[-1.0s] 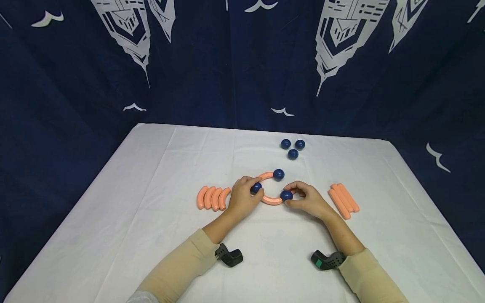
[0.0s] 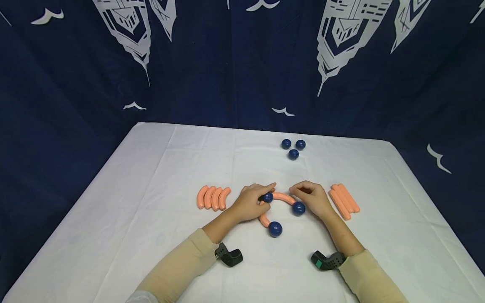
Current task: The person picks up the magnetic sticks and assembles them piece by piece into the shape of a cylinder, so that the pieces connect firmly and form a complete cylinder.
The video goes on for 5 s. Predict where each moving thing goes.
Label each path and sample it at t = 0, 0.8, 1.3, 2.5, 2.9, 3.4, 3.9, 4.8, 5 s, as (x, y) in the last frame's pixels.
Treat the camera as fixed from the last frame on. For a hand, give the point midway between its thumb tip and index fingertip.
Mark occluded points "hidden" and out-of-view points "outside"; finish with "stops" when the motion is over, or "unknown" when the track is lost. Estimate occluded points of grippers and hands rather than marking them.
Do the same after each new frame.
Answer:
magnetic assembly of orange sticks and blue balls: (278, 209) (279, 211) (275, 217) (279, 196) (279, 192) stops
left hand: (277, 194) (276, 193) (281, 200) (267, 187) (271, 187) (270, 188) (267, 187) (237, 192) (234, 192)
right hand: (296, 190) (291, 202) (284, 203) (296, 190) (297, 189) (295, 191) stops

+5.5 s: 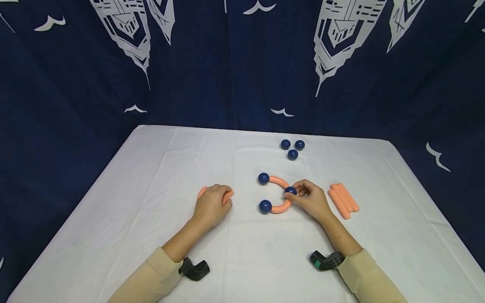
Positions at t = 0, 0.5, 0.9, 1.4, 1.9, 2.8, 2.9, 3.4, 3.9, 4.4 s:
curved orange magnetic stick: (226, 197) (227, 198) (229, 197) (234, 192) (244, 191) (250, 187) (251, 187) (251, 189) (252, 190) (254, 192)
left hand: (235, 196) (234, 196) (238, 195) (243, 190) (253, 189) (259, 185) (259, 185) stops

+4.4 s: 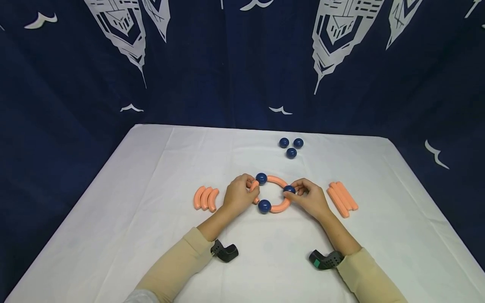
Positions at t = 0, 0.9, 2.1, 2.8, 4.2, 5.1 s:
curved orange magnetic stick: (253, 191) (253, 192) (260, 205) stops
straight orange magnetic stick: (347, 195) (347, 195) (347, 195) hidden (353, 194) (334, 183)
right hand: (293, 190) (292, 191) (294, 185) (331, 181) (355, 190) (336, 177)

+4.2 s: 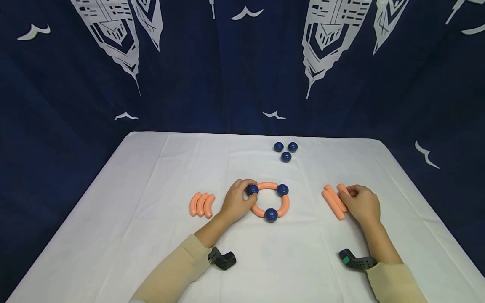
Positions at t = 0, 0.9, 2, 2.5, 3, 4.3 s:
curved orange magnetic stick: (257, 210) (257, 210) (257, 209) (255, 207) (256, 208) (252, 189)
straight orange magnetic stick: (348, 196) (328, 185) (276, 202) (274, 200) (273, 197) (266, 193)
left hand: (261, 189) (261, 189) (261, 188) (261, 185) (275, 202) (271, 203)
right hand: (349, 192) (330, 179) (282, 198) (275, 207) (275, 208) (312, 189)

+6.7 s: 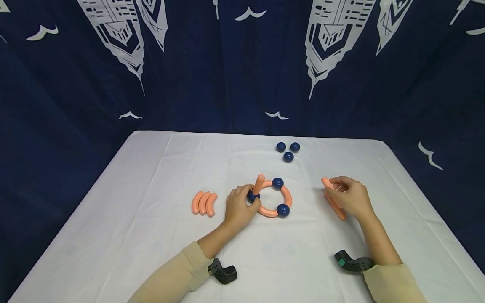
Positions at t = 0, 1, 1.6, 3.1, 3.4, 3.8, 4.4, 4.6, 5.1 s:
magnetic assembly of orange sticks and blue balls: (272, 198) (270, 198) (268, 198) (263, 205) (267, 205) (267, 204) (276, 197) (276, 197) (273, 193)
curved orange magnetic stick: (266, 184) (265, 184) (263, 184) (266, 192) (271, 192) (273, 191) (284, 186) stops
straight orange magnetic stick: (258, 185) (258, 184) (254, 183) (252, 179) (257, 177) (261, 178) (272, 171) (272, 171) (272, 166)
straight orange magnetic stick: (333, 190) (290, 196) (283, 197) (266, 209) (267, 207) (268, 205) (276, 197) (276, 197) (267, 190)
left hand: (262, 193) (263, 191) (261, 190) (258, 187) (261, 187) (263, 187) (276, 199) (279, 203) (272, 197)
right hand: (333, 185) (297, 190) (286, 201) (266, 222) (267, 221) (268, 219) (275, 209) (275, 208) (278, 202)

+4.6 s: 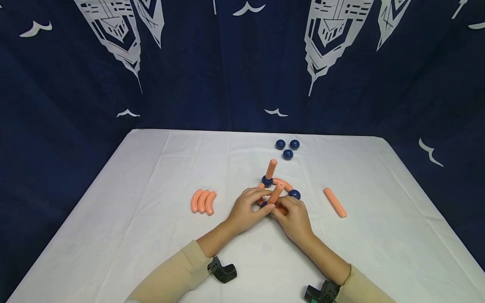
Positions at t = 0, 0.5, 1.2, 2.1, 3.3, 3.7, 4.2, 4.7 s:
straight orange magnetic stick: (275, 194) (267, 188) (261, 184) (254, 181) stops
straight orange magnetic stick: (335, 203) (335, 203) (335, 203) (335, 203) (335, 203) (333, 199) (333, 199) (327, 191)
left hand: (279, 201) (272, 195) (266, 190) (261, 186) stops
right hand: (275, 206) (278, 200) (291, 195) (287, 198) (332, 189) (336, 194) (338, 198) (331, 190)

